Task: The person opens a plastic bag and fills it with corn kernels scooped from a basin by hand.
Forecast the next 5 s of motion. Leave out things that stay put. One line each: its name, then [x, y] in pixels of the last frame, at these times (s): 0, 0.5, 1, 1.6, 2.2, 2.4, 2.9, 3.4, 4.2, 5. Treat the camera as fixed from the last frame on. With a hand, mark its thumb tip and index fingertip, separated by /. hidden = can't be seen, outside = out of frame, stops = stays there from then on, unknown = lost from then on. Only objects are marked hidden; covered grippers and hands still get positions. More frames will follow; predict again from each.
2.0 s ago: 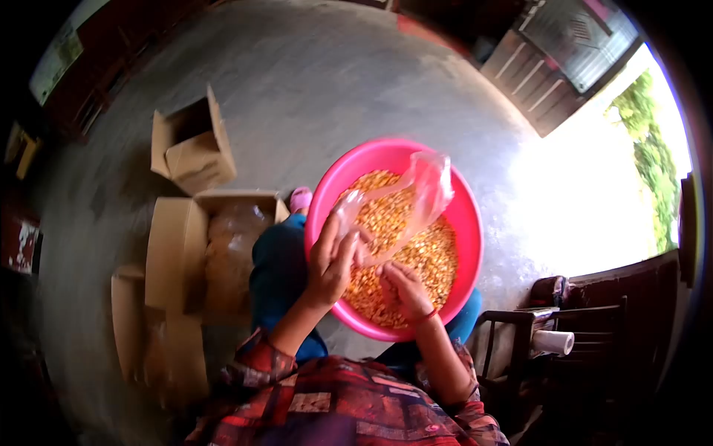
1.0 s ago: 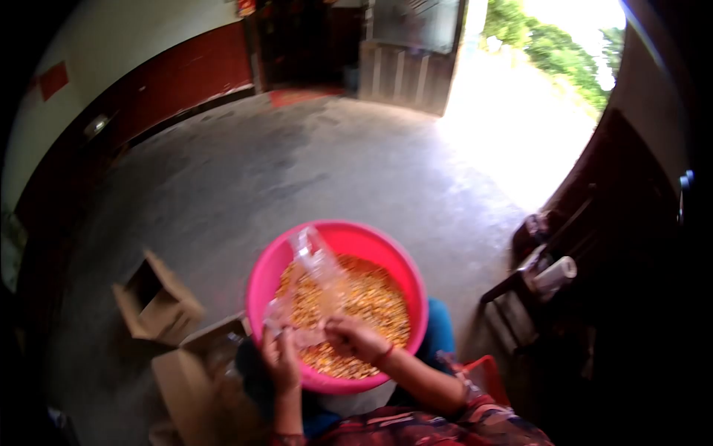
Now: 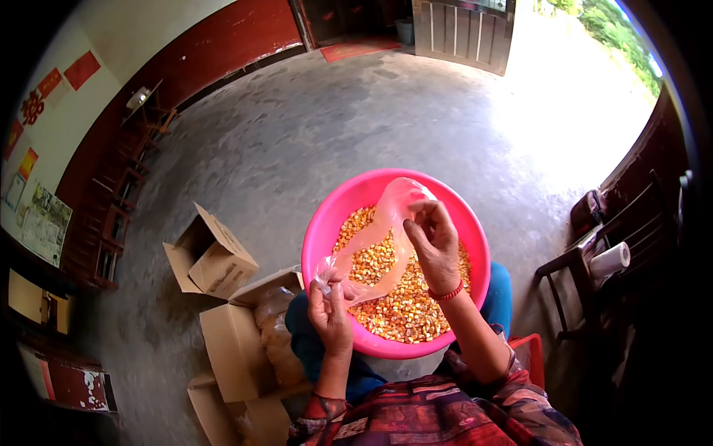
clear plastic bag: [377, 245] [372, 260] [390, 269] [391, 276] [386, 296] [383, 307] [398, 326] [261, 320] hidden hidden
left hand: [337, 286]/[335, 271] [345, 289]/[339, 268] [382, 302]/[379, 293] [382, 313]/[371, 287] [406, 310]/[387, 263] [399, 314]/[399, 278] [399, 317]/[404, 298] [255, 316]/[267, 309] [326, 372]/[320, 367] [327, 364]/[325, 360]
right hand: [406, 225]/[411, 207] [391, 276]/[378, 271] [404, 314]/[399, 303] [396, 290]/[392, 273] [378, 321]/[358, 291] [407, 313]/[402, 265] [390, 324]/[384, 319] [413, 310]/[410, 291] [424, 316]/[420, 312] [422, 318]/[419, 317]

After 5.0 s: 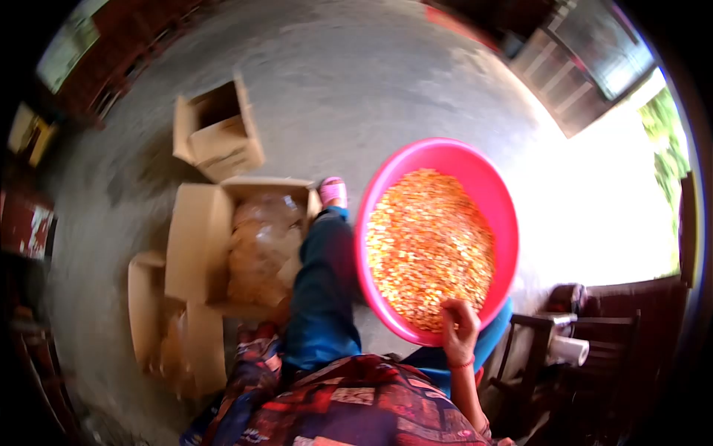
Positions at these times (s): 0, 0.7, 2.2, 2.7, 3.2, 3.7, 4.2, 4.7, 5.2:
left hand: [301, 303]/[299, 297] [287, 273]/[284, 269] [242, 318]/[238, 318] [269, 277]/[264, 270] [357, 246]/[351, 237] [360, 247]/[353, 237] [342, 247]/[336, 237] [280, 229]/[278, 216] [379, 243]/[387, 229]
right hand: [447, 311]/[445, 309] [446, 315]/[447, 309] [445, 314]/[444, 310] [444, 315]/[444, 310] [446, 318]/[448, 312] [447, 320]/[450, 313] [447, 320]/[449, 313] [488, 328]/[491, 320] [464, 380]/[472, 376]

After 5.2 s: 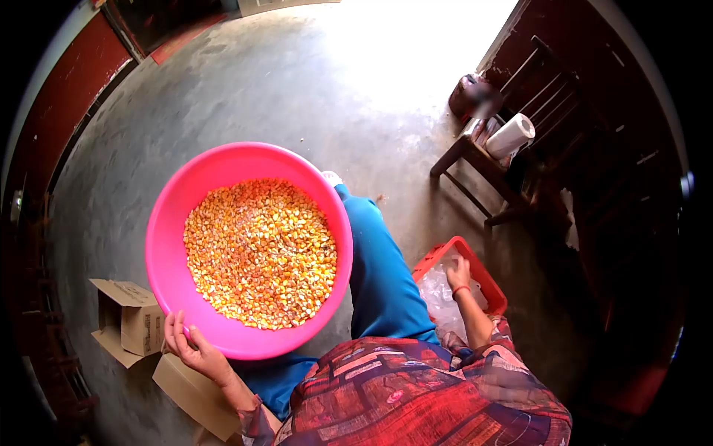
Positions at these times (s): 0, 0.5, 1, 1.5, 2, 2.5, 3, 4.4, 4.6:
clear plastic bag: hidden hidden hidden [459, 241] [273, 238] [245, 290] [221, 335] [213, 277] [242, 289]
left hand: [186, 327]/[181, 314] [185, 331]/[186, 314] [186, 332]/[186, 316] [191, 331]/[184, 318] [226, 362]/[231, 281] [230, 314]/[230, 301] [179, 314]/[180, 296] [211, 310]/[159, 268] [218, 305]/[205, 266]
right hand: [450, 267]/[452, 257] [420, 304]/[426, 297] [443, 305]/[442, 305] [489, 218]/[483, 212] [290, 311]/[273, 313] [254, 324]/[226, 300] [261, 304]/[259, 288] [241, 296]/[236, 294] [251, 288]/[236, 285]

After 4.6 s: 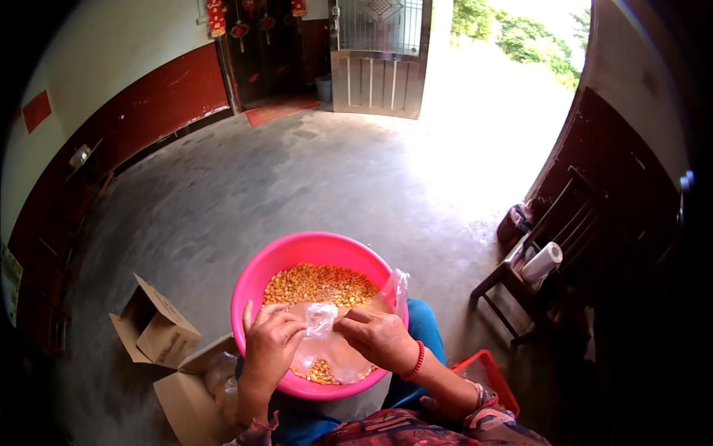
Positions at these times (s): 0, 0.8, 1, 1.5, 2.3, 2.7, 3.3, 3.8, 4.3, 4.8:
clear plastic bag: [334, 334] [326, 339] [322, 346] [317, 327] [329, 321] [311, 335] [298, 351] [304, 340] [307, 327] [295, 324]
left hand: [299, 344]/[308, 311] [295, 348]/[286, 323] [276, 325]/[275, 326] [249, 330]/[253, 316] [300, 344]/[298, 343] [253, 330]/[260, 337] [246, 319]/[255, 327] [236, 321]/[245, 321] [243, 318]/[254, 318] [261, 321]/[261, 314]
right hand: [347, 333]/[339, 327] [348, 363]/[337, 363] [352, 368]/[338, 366] [361, 347]/[362, 306] [368, 319]/[375, 270] [334, 360]/[310, 332] [323, 342]/[309, 321] [348, 292]/[345, 281] [368, 272]/[360, 271] [309, 252]/[296, 267]

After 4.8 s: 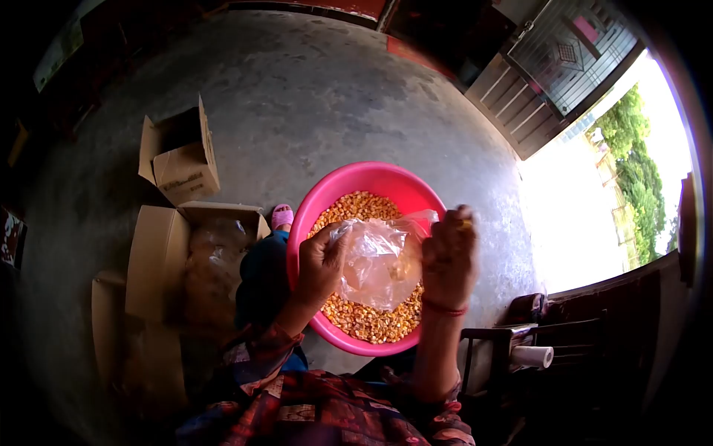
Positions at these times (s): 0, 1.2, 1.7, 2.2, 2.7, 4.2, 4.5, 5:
clear plastic bag: [379, 260] [365, 251] [372, 246] [372, 247] [369, 247] stops
left hand: [347, 233]/[348, 225] [341, 244]/[354, 248] [334, 240]/[348, 216] [342, 244]/[354, 227] stops
right hand: [479, 217]/[461, 220] [357, 246]/[360, 225] [426, 248]/[429, 239] [399, 262]/[402, 249] [438, 248]/[430, 250] [383, 281]/[387, 278] [429, 259]/[421, 254] [441, 237]/[435, 230]

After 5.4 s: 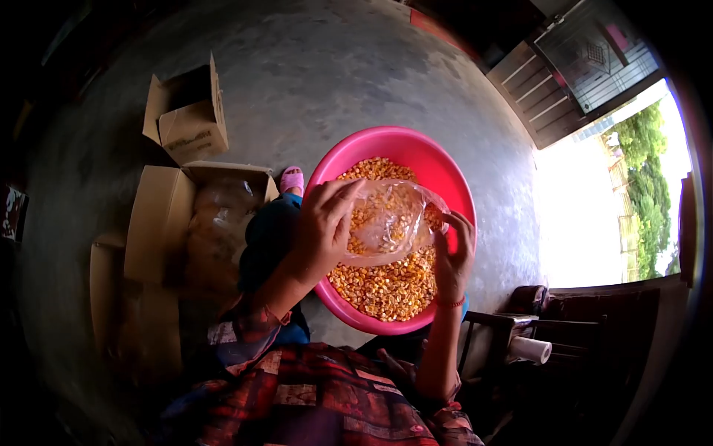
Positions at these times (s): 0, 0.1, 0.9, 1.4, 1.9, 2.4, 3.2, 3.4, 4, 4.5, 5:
clear plastic bag: [388, 221] [391, 222] [377, 196] [369, 198] [373, 198] [377, 198] [397, 180] [402, 189] [419, 197] [412, 193] [409, 199]
pink basin of corn kernels: [389, 230] [389, 230] [405, 223] [400, 232] [403, 238] [398, 231] stops
left hand: [347, 207]/[361, 181] [336, 202]/[351, 174] [286, 158]/[298, 156] [294, 167]/[302, 162] [300, 170]/[311, 163] [313, 170]/[322, 163] [343, 134]/[362, 124] [362, 164]/[376, 158] [365, 202]/[377, 176] [356, 205]/[377, 189] [368, 235]/[373, 190]
right hand: [439, 235]/[445, 219] [463, 248]/[474, 234] [478, 276]/[488, 255] [478, 269]/[483, 251] [476, 279]/[482, 260] [458, 281]/[469, 264] [453, 181]/[461, 158] [457, 199]/[459, 181] [331, 267]/[325, 254] [351, 248]/[345, 240] [405, 230]/[398, 234]

